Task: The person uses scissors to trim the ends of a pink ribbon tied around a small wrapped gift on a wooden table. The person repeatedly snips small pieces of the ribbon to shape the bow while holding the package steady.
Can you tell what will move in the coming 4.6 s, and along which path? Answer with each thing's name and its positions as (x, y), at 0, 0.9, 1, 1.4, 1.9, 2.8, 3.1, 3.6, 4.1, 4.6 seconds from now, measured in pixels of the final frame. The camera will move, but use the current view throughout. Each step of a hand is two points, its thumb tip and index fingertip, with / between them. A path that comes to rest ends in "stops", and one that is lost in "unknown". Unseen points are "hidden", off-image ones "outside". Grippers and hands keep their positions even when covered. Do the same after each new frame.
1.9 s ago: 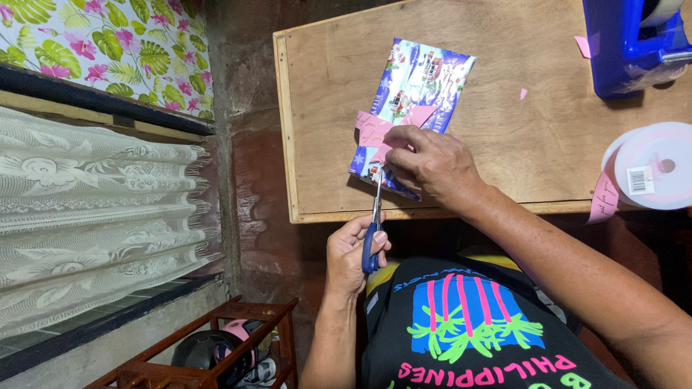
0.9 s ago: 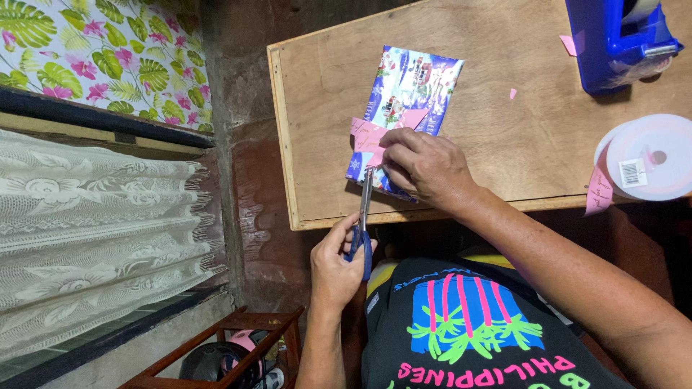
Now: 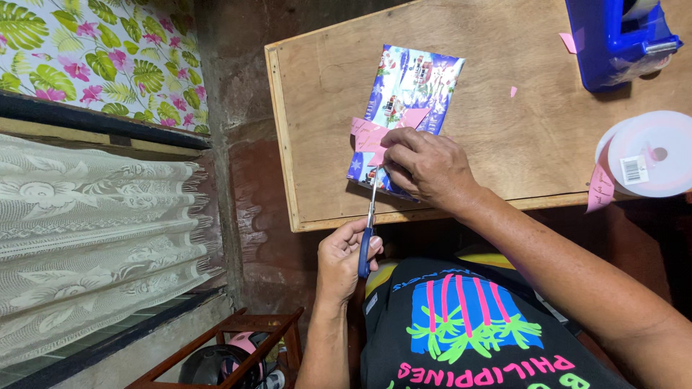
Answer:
blue-handled scissors: (369, 225) (371, 226) (370, 226) (352, 228) (369, 227) (362, 229) (366, 226) (361, 227) (367, 219) (375, 229)
left hand: (378, 239)/(375, 219) (378, 238)/(375, 219) (378, 239)/(375, 219) (363, 243)/(360, 221) (378, 244)/(367, 220) (366, 241)/(372, 225) (369, 236)/(376, 221) (358, 241)/(371, 227) (362, 232)/(375, 217) (386, 241)/(381, 221)

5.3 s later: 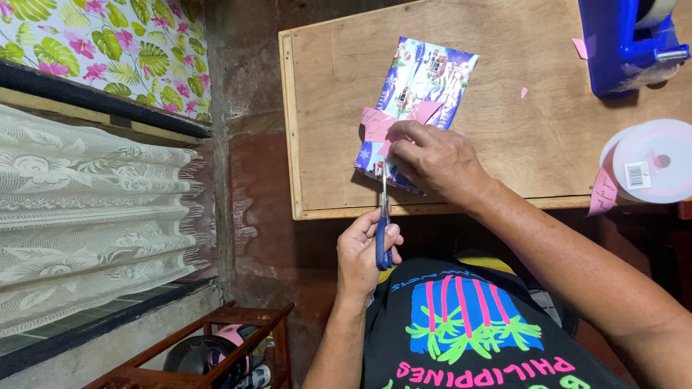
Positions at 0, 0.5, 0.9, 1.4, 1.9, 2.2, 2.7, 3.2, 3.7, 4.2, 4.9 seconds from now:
blue-handled scissors: (384, 215) (350, 183) (354, 144) (360, 135) (362, 135) (361, 138) (354, 144) (361, 206) (362, 213) (394, 210) (398, 202)
left hand: (394, 226)/(392, 209) (364, 197)/(359, 176) (369, 163)/(355, 138) (373, 154)/(359, 129) (375, 157)/(361, 131) (374, 160)/(360, 134) (371, 164)/(358, 140) (373, 217)/(369, 200) (366, 229)/(371, 211) (411, 223)/(399, 203) (415, 213)/(402, 195)
right hand: (394, 162)/(400, 154) (395, 160)/(399, 150) (397, 156)/(400, 147) (395, 163)/(402, 152) (389, 166)/(387, 145) (391, 165)/(392, 147) (392, 161)/(388, 148) (392, 164)/(393, 153) (402, 164)/(406, 156) stops

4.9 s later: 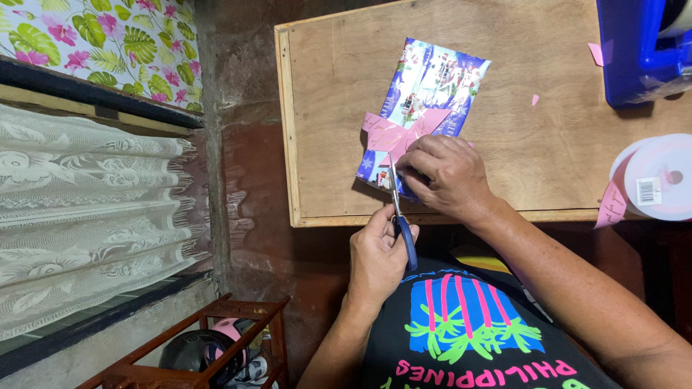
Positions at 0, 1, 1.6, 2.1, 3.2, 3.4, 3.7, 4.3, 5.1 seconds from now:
blue-handled scissors: (398, 214) (370, 221) (348, 197) (356, 204) (383, 231) (384, 229) (385, 227) (386, 220) (384, 218)
left hand: (415, 227)/(402, 206) (385, 234)/(361, 202) (364, 210)/(342, 186) (372, 220)/(352, 193) (386, 243)/(395, 226) (387, 242)/(395, 225) (391, 241)/(396, 222) (397, 232)/(398, 214) (393, 233)/(395, 214)
right hand: (404, 175)/(405, 167) (403, 175)/(404, 168) (414, 187)/(430, 185) (397, 207)/(403, 201) (414, 174)/(395, 153) (398, 177)/(398, 163) (395, 181)/(402, 172) (403, 186)/(402, 173) (406, 188)/(402, 177)

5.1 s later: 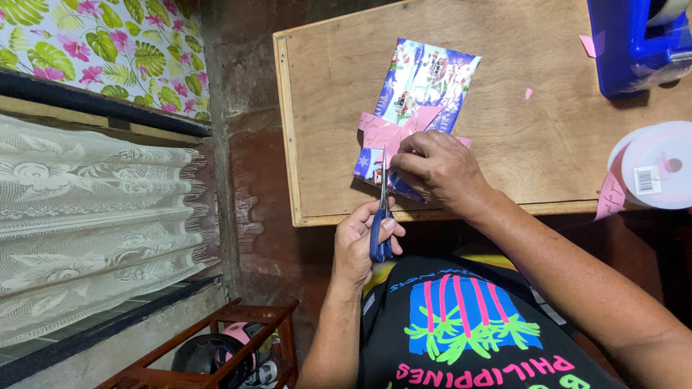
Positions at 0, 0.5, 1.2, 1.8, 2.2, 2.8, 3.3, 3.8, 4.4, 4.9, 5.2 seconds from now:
blue-handled scissors: (383, 206) (383, 206) (385, 207) (384, 212) (353, 218) (334, 187) (330, 177) (334, 172) (337, 169) (336, 169) (332, 172)
wrapped gift with pink ribbon: (417, 120) (418, 120) (419, 121) (419, 121) (419, 121) (414, 119) (403, 117) stops
left hand: (391, 220)/(394, 202) (390, 221)/(393, 202) (394, 223)/(395, 203) (391, 226)/(395, 204) (353, 234)/(365, 215) (323, 203)/(339, 189) (316, 190)/(332, 180) (323, 186)/(338, 177) (325, 181)/(340, 177) (326, 180)/(341, 175) (316, 186)/(336, 181)

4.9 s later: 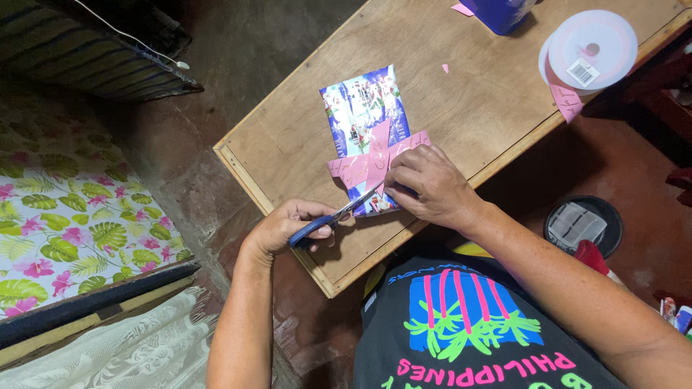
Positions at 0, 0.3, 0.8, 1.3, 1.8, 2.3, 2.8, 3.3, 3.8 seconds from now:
blue-handled scissors: (334, 216) (331, 222) (315, 236) (344, 217) (317, 228) (359, 218) (337, 211) (294, 157) (324, 208)
wrapped gift with pink ribbon: (371, 142) (372, 140) (370, 139) (376, 144) (379, 145) (388, 139) (382, 141) (394, 156) (394, 153)
left hand: (329, 232)/(342, 219) (322, 242)/(339, 227) (317, 254)/(326, 231) (357, 229)/(349, 206) (331, 233)/(319, 214) (376, 226)/(360, 206) (355, 212)/(338, 197) (308, 160)/(298, 147) (341, 213)/(320, 193)
right hand: (389, 193)/(392, 182) (390, 192)/(392, 181) (387, 209)/(393, 199) (412, 162)/(413, 124) (395, 256)/(390, 244) (418, 123)/(403, 89) (405, 100)/(402, 66) (460, 175)/(454, 149) (416, 166)/(409, 147)

